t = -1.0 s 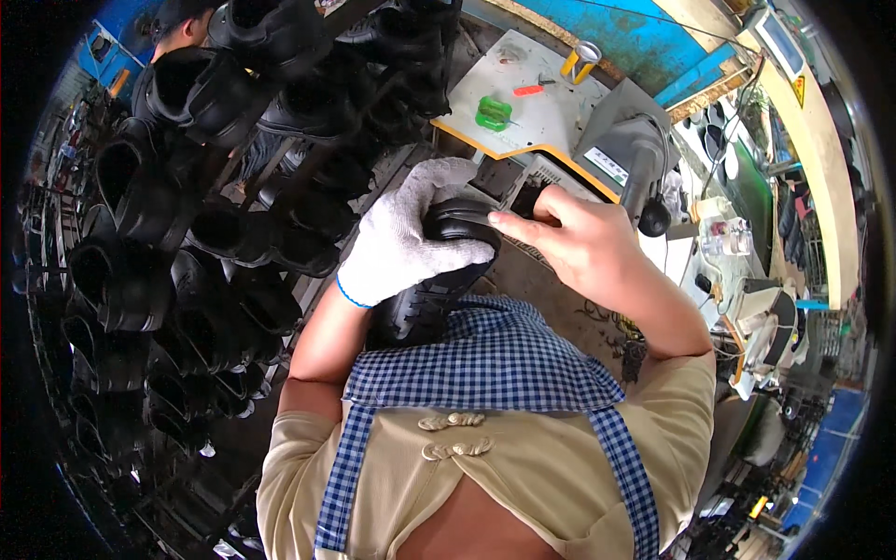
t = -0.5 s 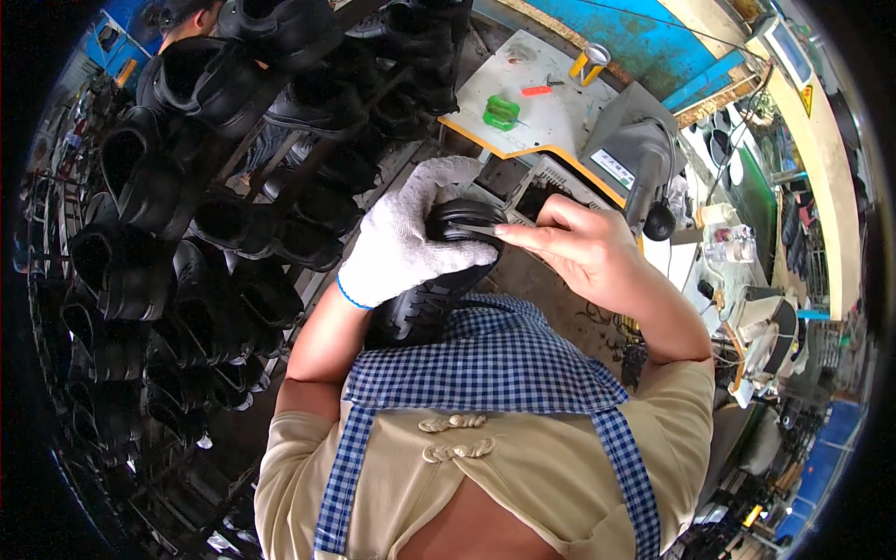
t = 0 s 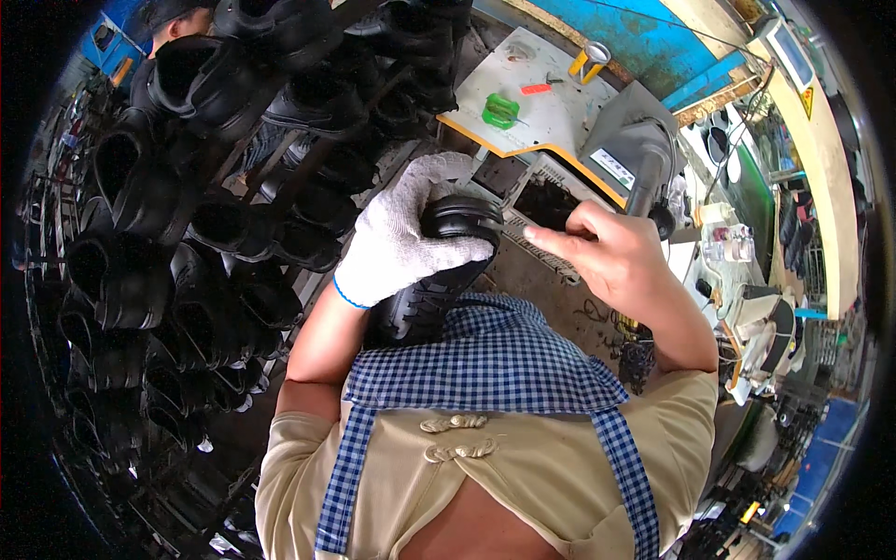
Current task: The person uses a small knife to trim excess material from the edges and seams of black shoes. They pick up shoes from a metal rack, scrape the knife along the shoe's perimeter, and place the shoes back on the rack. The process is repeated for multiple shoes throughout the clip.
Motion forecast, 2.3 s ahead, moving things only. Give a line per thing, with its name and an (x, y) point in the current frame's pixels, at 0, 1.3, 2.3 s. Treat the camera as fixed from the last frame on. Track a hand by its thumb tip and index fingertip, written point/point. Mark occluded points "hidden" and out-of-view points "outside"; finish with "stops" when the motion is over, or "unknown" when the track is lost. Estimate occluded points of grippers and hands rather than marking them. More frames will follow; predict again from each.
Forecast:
small trimming knife: (522, 232) (496, 206) (480, 208)
right hand: (570, 249)/(534, 235) (551, 226)/(516, 212) (534, 224)/(496, 210)

